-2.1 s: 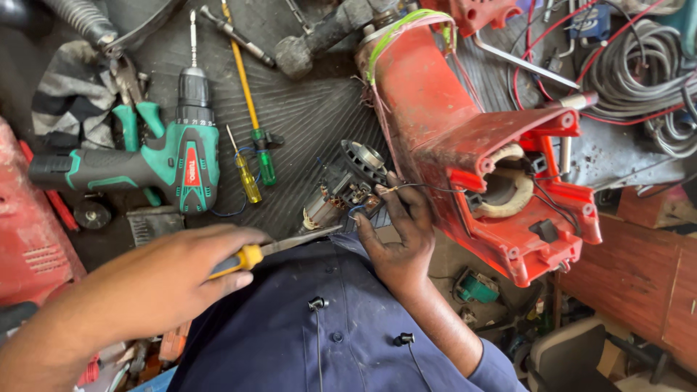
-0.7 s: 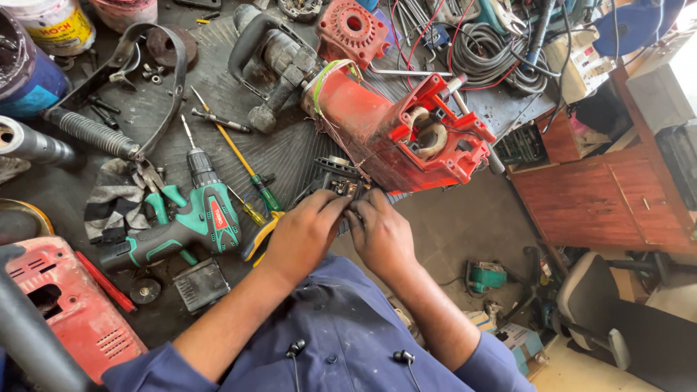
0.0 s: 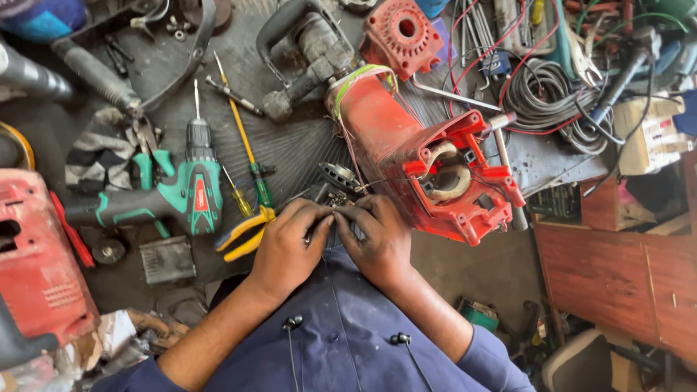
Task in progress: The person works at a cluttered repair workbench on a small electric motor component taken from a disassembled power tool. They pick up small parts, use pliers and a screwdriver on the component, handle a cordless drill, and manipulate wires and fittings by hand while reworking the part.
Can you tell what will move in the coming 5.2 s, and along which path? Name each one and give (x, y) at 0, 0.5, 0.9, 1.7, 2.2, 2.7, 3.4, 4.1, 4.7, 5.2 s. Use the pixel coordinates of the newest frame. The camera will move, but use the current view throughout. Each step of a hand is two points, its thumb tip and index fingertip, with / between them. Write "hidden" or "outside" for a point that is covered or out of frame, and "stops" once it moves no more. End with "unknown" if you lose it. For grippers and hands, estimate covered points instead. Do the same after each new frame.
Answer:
left hand: (329, 220)/(327, 211) (330, 213)/(324, 209) (337, 238)/(341, 221) (334, 247)/(344, 232) (335, 241)/(346, 231) (334, 242)/(344, 232) stops
right hand: (338, 219)/(342, 209) (339, 211)/(343, 202) (350, 226)/(354, 221) (355, 241)/(358, 232) (331, 248)/(343, 233) (335, 243)/(341, 236) (350, 234)/(351, 236) (349, 239)/(351, 238) (348, 245)/(357, 237) (346, 249)/(348, 239)

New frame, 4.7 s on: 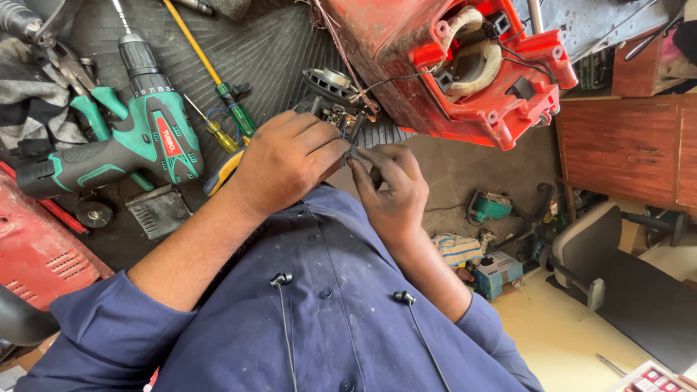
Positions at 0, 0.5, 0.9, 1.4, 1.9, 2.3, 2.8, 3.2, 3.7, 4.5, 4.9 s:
motor armature with black brush holder: (332, 107) (331, 107) (330, 107) (330, 112) (322, 120) (325, 115) (324, 118) (321, 119) stops
green cordless drill: (149, 139) (149, 139) (149, 139) (149, 139) (157, 132) (92, 214) (223, 236) (237, 238) (288, 226) (281, 235) (296, 229)
left hand: (340, 164)/(343, 147) (338, 163)/(342, 146) (340, 162)/(342, 147) (315, 142)/(310, 131) (136, 187)/(139, 92) (137, 244)/(103, 186) (190, 247)/(187, 214) (196, 248)/(197, 205) (237, 254)/(291, 147) (213, 275)/(290, 159) (259, 259)/(309, 145)
right hand: (353, 161)/(362, 150) (352, 165)/(353, 153) (353, 154)/(356, 152) (364, 163)/(365, 156) (316, 158)/(365, 112) (296, 144)/(381, 113) (299, 133)/(366, 107) (298, 135)/(356, 106) (298, 135)/(335, 112) stops

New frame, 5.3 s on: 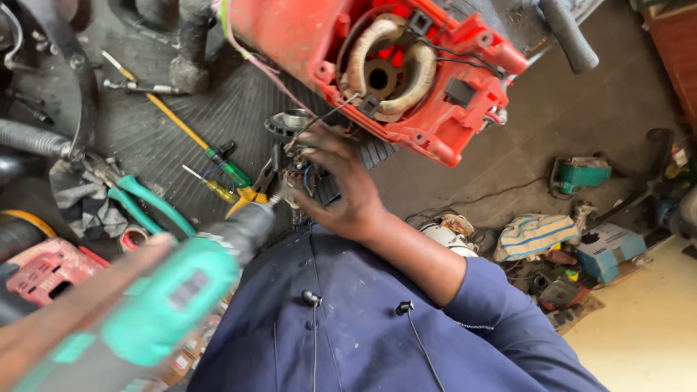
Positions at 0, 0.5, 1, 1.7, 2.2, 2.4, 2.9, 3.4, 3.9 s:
motor armature with black brush holder: (296, 158) (298, 160) (292, 146) (297, 140) (297, 137) (296, 140) (290, 138) stops
green cordless drill: (163, 305) (178, 206) (171, 212) stops
left hand: (155, 333)/(155, 239) (176, 245)/(161, 191) (298, 194)/(281, 170) (305, 171)/(292, 164) (303, 172)/(291, 167) (305, 176)/(292, 168) (302, 173)/(289, 167) (304, 173)/(293, 163) (311, 155)/(316, 161)
right hand: (295, 189)/(309, 156) (323, 191)/(325, 185) (322, 179)/(320, 169) (327, 165)/(326, 154) (325, 166)/(326, 154) (323, 171)/(324, 159) (316, 171)/(318, 159) (316, 161)/(314, 149) (312, 162)/(308, 148)

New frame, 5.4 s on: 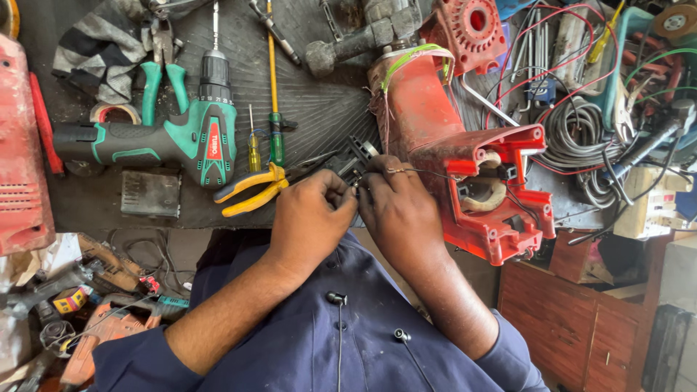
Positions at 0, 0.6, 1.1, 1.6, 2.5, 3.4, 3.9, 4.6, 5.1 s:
motor armature with black brush holder: (351, 168) (350, 173) (349, 171) (348, 171) (327, 186) (327, 191) (323, 193) (322, 190) (327, 188)
green cordless drill: (194, 139) (194, 139) (194, 139) (194, 139) (194, 139) (197, 223) (227, 232) (280, 257) (278, 250)
left hand: (352, 192)/(342, 196) (349, 196)/(341, 192) (349, 197)/(341, 192) (349, 198)/(341, 192) (196, 201)/(198, 121) (191, 252)/(214, 180) (207, 250)/(246, 192) (223, 258)/(300, 217) (219, 268)/(302, 198)
right hand: (363, 192)/(369, 180) (366, 196)/(369, 183) (353, 202)/(365, 183) (356, 201)/(363, 179) (345, 207)/(348, 187) (315, 182)/(349, 194) (308, 185)/(347, 195) (309, 180)/(345, 196) (313, 181)/(349, 192)

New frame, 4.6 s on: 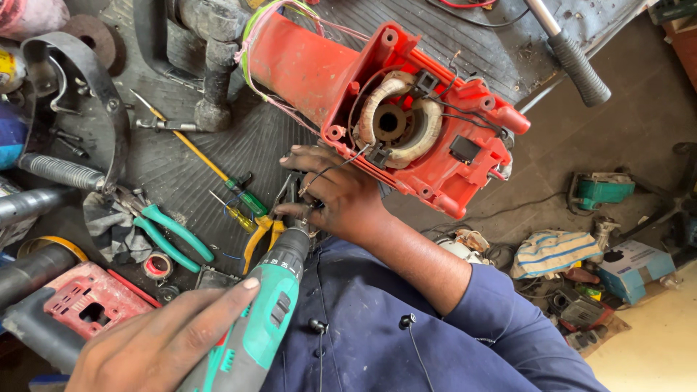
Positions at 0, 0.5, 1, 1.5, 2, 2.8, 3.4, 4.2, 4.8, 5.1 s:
motor armature with black brush holder: (306, 201) (308, 197) (312, 192) (313, 192) (317, 192) (315, 191) (316, 187) (319, 181) (332, 225) (336, 215)
green cordless drill: (253, 324) (244, 323) (195, 254) (184, 257) stops
left hand: (218, 347)/(244, 284) (220, 356)/(232, 271) (199, 294)/(181, 244) (289, 231)/(279, 212) (309, 208)/(284, 174) (319, 198)/(279, 137) (321, 198)/(281, 138) (342, 211)/(280, 166) (306, 218)/(346, 213) (305, 208)/(324, 187)
right hand: (280, 210)/(319, 199) (282, 208)/(317, 195) (351, 227)/(359, 213) (332, 192)/(363, 165) (318, 192)/(351, 165) (314, 189)/(352, 165) (318, 191)/(352, 163) (357, 211)/(352, 167) (358, 254)/(346, 170) (349, 249)/(343, 166)

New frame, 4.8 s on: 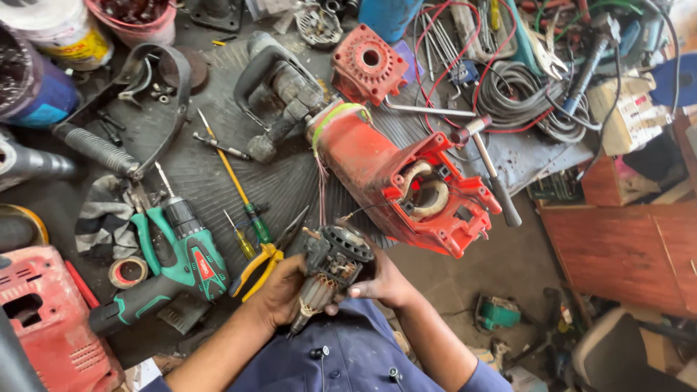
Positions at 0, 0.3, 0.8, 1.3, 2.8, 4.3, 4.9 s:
motor armature with black brush holder: (330, 268) (330, 263) (324, 232) (316, 242) stops
green cordless drill: (190, 267) (190, 267) (190, 267) (163, 284) (190, 262) (184, 270) (184, 270)
left hand: (316, 254)/(350, 257) (307, 249)/(321, 239) (286, 235)/(298, 212) (231, 224)/(221, 225) (223, 296)/(218, 262) (231, 327)/(229, 322) (254, 330)/(245, 323)
right hand: (354, 293)/(343, 229) (342, 291)/(343, 225) (334, 246)/(348, 200) (351, 255)/(358, 219) (259, 302)/(240, 267) (282, 310)/(281, 304) (274, 356)/(271, 342)

